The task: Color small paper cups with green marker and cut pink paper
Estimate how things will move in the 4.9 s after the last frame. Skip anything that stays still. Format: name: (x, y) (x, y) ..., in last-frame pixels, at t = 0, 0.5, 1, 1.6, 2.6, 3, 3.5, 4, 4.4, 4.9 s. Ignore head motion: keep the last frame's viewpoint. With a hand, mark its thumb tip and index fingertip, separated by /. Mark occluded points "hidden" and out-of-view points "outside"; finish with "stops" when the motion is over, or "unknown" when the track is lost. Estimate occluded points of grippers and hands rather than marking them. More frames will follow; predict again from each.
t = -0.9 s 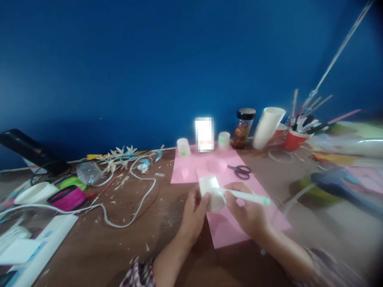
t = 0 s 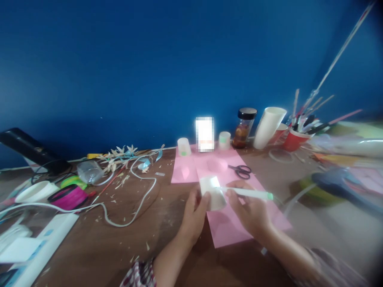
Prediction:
green marker with white barrel: (247, 192) (248, 192) (243, 201) (242, 199) (241, 201) (240, 200) (246, 196) (242, 197) (242, 196) (245, 193)
right hand: (231, 190)/(228, 191) (232, 190)/(229, 190) (227, 194)/(224, 193) (227, 193)/(224, 193) (225, 195)/(224, 197) (226, 196)/(224, 197) (229, 194)/(227, 194) (227, 194)/(226, 196) (228, 193)/(226, 195) (230, 191)/(228, 191)

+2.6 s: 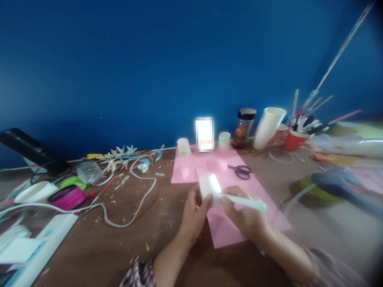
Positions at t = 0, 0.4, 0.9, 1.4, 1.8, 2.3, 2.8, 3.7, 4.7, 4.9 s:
green marker with white barrel: (241, 201) (240, 200) (245, 196) (242, 197) (242, 196) (245, 194) (246, 194) (248, 192) (244, 194) (243, 194)
right hand: (225, 195)/(224, 197) (225, 196)/(224, 197) (229, 194)/(227, 194) (226, 194)/(226, 196) (227, 193)/(226, 195) (230, 191)/(228, 192) (230, 192)/(227, 193) (231, 190)/(229, 191) (228, 193)/(227, 194) (228, 193)/(227, 195)

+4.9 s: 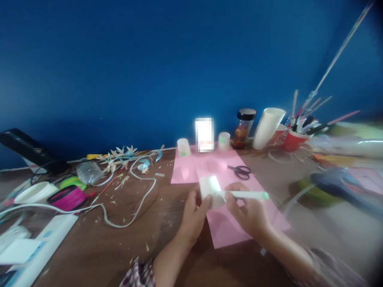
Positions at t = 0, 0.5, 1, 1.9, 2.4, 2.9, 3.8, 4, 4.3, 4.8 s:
white paper cup with green coloring: (212, 192) (207, 188) (205, 189) (205, 187) (206, 184) (206, 180) (203, 178) (204, 178) stops
green marker with white barrel: (243, 195) (253, 191) (252, 192) (250, 192) (249, 192) (245, 183) (249, 187) (247, 194) (245, 195) (244, 195)
left hand: (211, 193)/(206, 186) (197, 189)/(206, 187) (196, 188)/(206, 188) (194, 185)/(207, 185) (197, 187)/(207, 184) (198, 187)/(203, 187) (202, 189)/(204, 184) (203, 189)/(205, 184) stops
right hand: (228, 193)/(226, 195) (235, 187)/(233, 187) (233, 188)/(233, 189) (232, 190)/(231, 189) (232, 188)/(231, 189) (237, 182)/(233, 180) (234, 184)/(231, 185) (231, 191)/(229, 192) stops

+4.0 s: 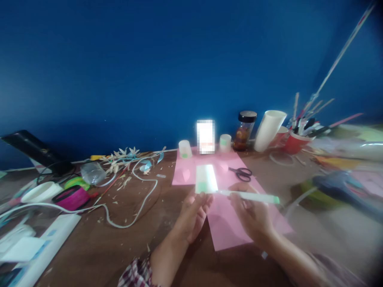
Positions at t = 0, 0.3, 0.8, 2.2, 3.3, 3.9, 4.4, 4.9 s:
left hand: (204, 190)/(207, 186) (206, 192)/(208, 190) (206, 192)/(208, 189) (211, 194)/(212, 190) (209, 194)/(210, 196) (206, 193)/(208, 191) stops

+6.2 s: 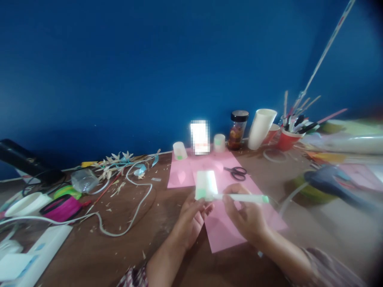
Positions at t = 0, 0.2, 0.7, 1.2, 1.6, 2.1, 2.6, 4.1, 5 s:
white paper cup with green coloring: (206, 185) (206, 185) (206, 185) (206, 186) (206, 185) (205, 185) (204, 184) (204, 185) (193, 181)
green marker with white barrel: (241, 197) (240, 197) (240, 197) (239, 198) (239, 196) (239, 195) (240, 194) (241, 194) (232, 194)
left hand: (205, 197)/(205, 186) (205, 197)/(205, 186) (206, 198)/(205, 187) (207, 198)/(206, 188) (205, 198)/(205, 187) (205, 197)/(204, 185) (202, 196)/(204, 194) (200, 195)/(206, 193) (200, 193)/(193, 183)
right hand: (226, 195)/(225, 199) (225, 195)/(225, 200) (225, 196)/(225, 199) (225, 196)/(224, 200) (224, 197)/(225, 199) (226, 194)/(225, 199) (227, 192)/(226, 198) (228, 193)/(227, 197) (230, 193)/(223, 177)

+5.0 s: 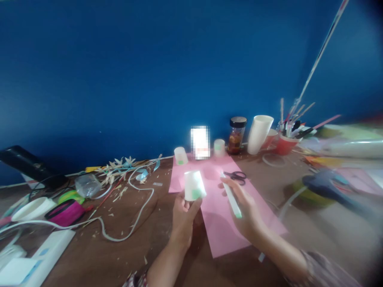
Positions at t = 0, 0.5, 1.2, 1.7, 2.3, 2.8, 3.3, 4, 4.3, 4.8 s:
white paper cup with green coloring: (194, 186) (188, 182) (187, 182) (182, 181) (180, 180) (184, 181) (187, 181) stops
green marker with white barrel: (232, 199) (232, 187) (224, 189) (223, 196) (238, 181) (241, 181) (240, 184) (240, 195) stops
left hand: (201, 197)/(193, 187) (192, 192)/(191, 188) (190, 192)/(187, 191) (186, 190)/(185, 188) (184, 189)/(182, 186) (188, 191)/(184, 185) (190, 192)/(188, 187) (192, 193)/(188, 186) (189, 192)/(185, 186) (192, 192)/(185, 185)
right hand: (230, 198)/(222, 181) (233, 190)/(229, 171) (224, 193)/(218, 189) (223, 196)/(218, 197) (239, 187)/(234, 186) (242, 186)/(239, 184) (238, 185)/(238, 184) (226, 173)/(227, 175) (213, 172)/(216, 167) (209, 170)/(211, 168)

